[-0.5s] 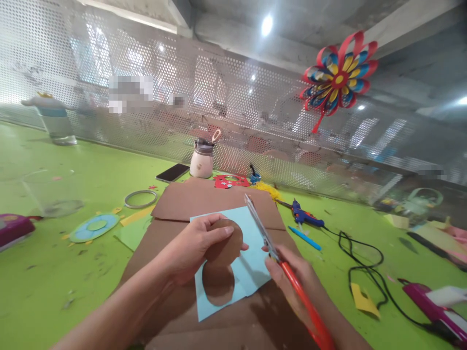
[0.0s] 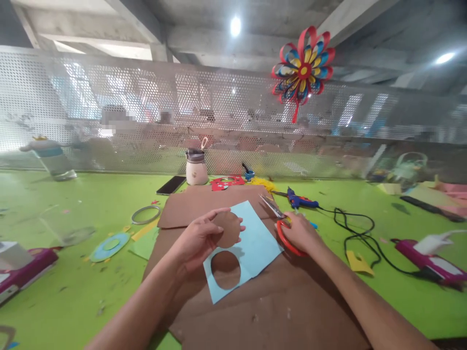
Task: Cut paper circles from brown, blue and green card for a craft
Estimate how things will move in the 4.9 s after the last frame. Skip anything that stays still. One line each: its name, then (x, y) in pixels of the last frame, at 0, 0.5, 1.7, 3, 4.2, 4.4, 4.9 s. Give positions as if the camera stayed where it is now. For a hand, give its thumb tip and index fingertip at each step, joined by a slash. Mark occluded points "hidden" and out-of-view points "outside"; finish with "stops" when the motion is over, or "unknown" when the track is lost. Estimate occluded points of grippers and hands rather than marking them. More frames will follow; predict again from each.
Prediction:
scissors with red and yellow handles: (284, 222) (283, 229) (294, 233) stops
brown and blue card circle: (226, 229) (222, 236) (239, 229) (237, 236) (249, 241) (249, 231) (251, 228)
left hand: (226, 229)/(231, 211) (228, 220)/(223, 227) (239, 224)/(228, 203) (231, 217)/(232, 237) (230, 218)/(235, 236) (209, 208)/(209, 215) (145, 231)/(142, 228)
right hand: (279, 223)/(283, 217) (274, 221)/(274, 221) (250, 223)/(251, 246) (247, 235)/(250, 258) (258, 245)/(244, 243) (259, 236)/(252, 232) (259, 232)/(255, 231)

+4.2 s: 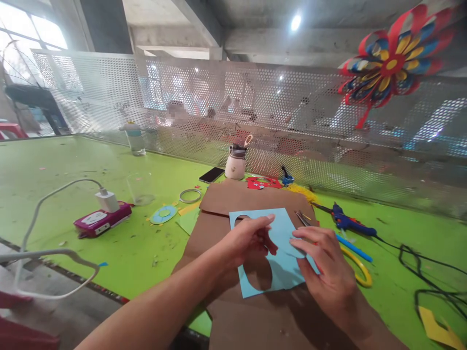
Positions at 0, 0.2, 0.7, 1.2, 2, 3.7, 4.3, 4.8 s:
brown and blue card circle: (293, 244) (291, 234) (292, 232) (292, 233) (291, 232) (289, 235) (288, 235) (288, 240)
left hand: (275, 216)/(276, 235) (256, 199)/(254, 206) (190, 206)/(188, 204) (193, 207)/(191, 205) (198, 197)/(197, 196) (198, 192)/(197, 192) (195, 202)/(192, 201) (199, 203)/(196, 203)
right hand: (302, 252)/(289, 245) (302, 243)/(296, 236) (301, 239)/(297, 236) (302, 239)/(297, 237) (299, 240)/(297, 238) (296, 241)/(294, 238) (298, 241)/(293, 239) (302, 244)/(291, 239)

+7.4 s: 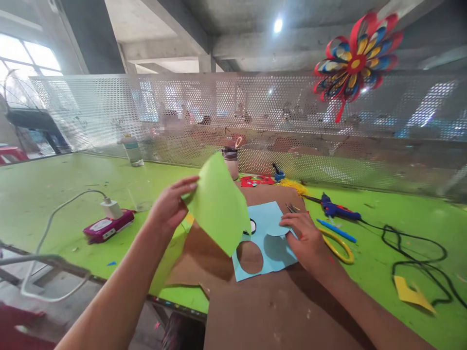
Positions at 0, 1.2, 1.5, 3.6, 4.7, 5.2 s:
brown and blue card circle: (277, 229) (272, 231) (273, 230) (283, 218) (311, 195) (348, 183)
green card sheet: (219, 204) (224, 251) (224, 251) (226, 245) hidden (274, 193)
left hand: (199, 187)/(199, 180) (187, 216)/(181, 214) (186, 214)/(183, 210) (216, 223)/(208, 216) unknown
right hand: (290, 230)/(280, 226) (281, 233)/(275, 232) (283, 233)/(276, 231) (294, 220)/(288, 219) (319, 200)/(318, 197) (350, 190)/(352, 185)

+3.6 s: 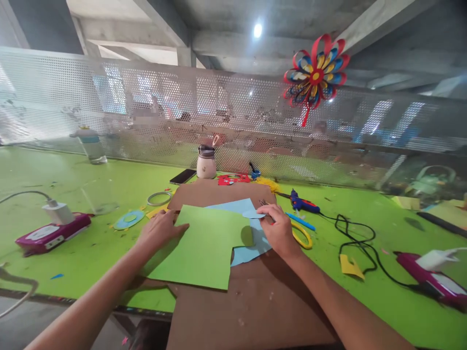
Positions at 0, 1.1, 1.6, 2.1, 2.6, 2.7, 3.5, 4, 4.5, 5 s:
brown and blue card circle: (253, 215) (278, 192) (306, 181) (290, 187) (268, 198) (267, 198) (251, 217) (247, 227) (254, 220) (258, 215)
green card sheet: (198, 245) hidden (244, 191) (238, 242) (242, 248) (243, 247) (250, 261) stops
round black-rimmed white lid: (226, 223) (226, 223) hidden hidden hidden hidden (159, 207) (145, 232) (150, 225) (150, 225)
right hand: (263, 216)/(257, 215) (284, 196)/(283, 193) (307, 186)/(309, 182) (294, 192)/(296, 187) (273, 204)/(273, 200) (272, 205)/(272, 200) (259, 220)/(255, 218) (256, 227)/(250, 226) (256, 217)/(256, 218) (260, 213)/(260, 214)

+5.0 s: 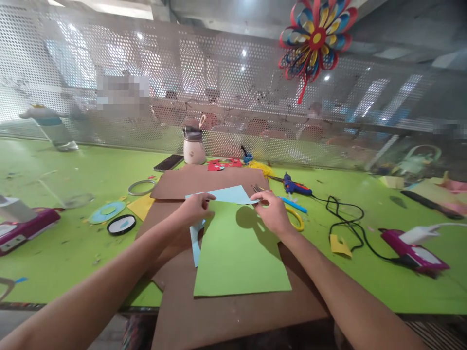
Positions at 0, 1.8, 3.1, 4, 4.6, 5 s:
brown and blue card circle: (248, 202) (234, 217) (237, 214) (237, 213) (237, 214) (240, 210)
blue card sheet with round holes: (223, 196) hidden (135, 248) (146, 228) (152, 217) (144, 209)
right hand: (251, 200)/(250, 200) (241, 217)/(235, 217) (243, 215)/(238, 213) (243, 215)/(238, 214) (243, 214)/(238, 213) (245, 211)/(240, 210)

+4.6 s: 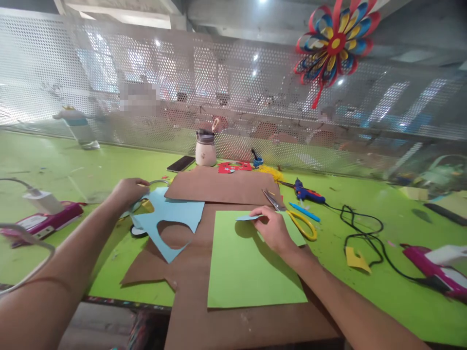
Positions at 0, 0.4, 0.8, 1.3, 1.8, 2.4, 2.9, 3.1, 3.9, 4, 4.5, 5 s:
brown and blue card circle: (248, 218) (251, 215) (255, 209) (258, 205) (246, 220) (251, 212) (235, 234) (228, 237) (217, 247) (218, 248) stops
green card sheet: (254, 259) (254, 259) (254, 259) (238, 238) (237, 238) (236, 237) (240, 229) (242, 230) (247, 227) stops
left hand: (154, 188)/(149, 189) (156, 189)/(144, 188) (226, 225)/(225, 211) (214, 208)/(218, 200) (213, 209)/(218, 197) (213, 207)/(217, 195) (216, 206)/(223, 195) (215, 207)/(224, 196) (213, 205)/(226, 196) (214, 205)/(225, 196) (210, 207)/(213, 204) (217, 260)/(226, 244)
right hand: (255, 219)/(250, 217) (256, 216)/(252, 214) (257, 207)/(258, 208) (263, 208)/(260, 205) (256, 221)/(248, 219) (257, 213)/(254, 212) (247, 232)/(238, 233) (240, 237)/(229, 238) (222, 267)/(217, 249) (223, 265)/(219, 250) (231, 255)/(225, 243) (233, 252)/(228, 236)

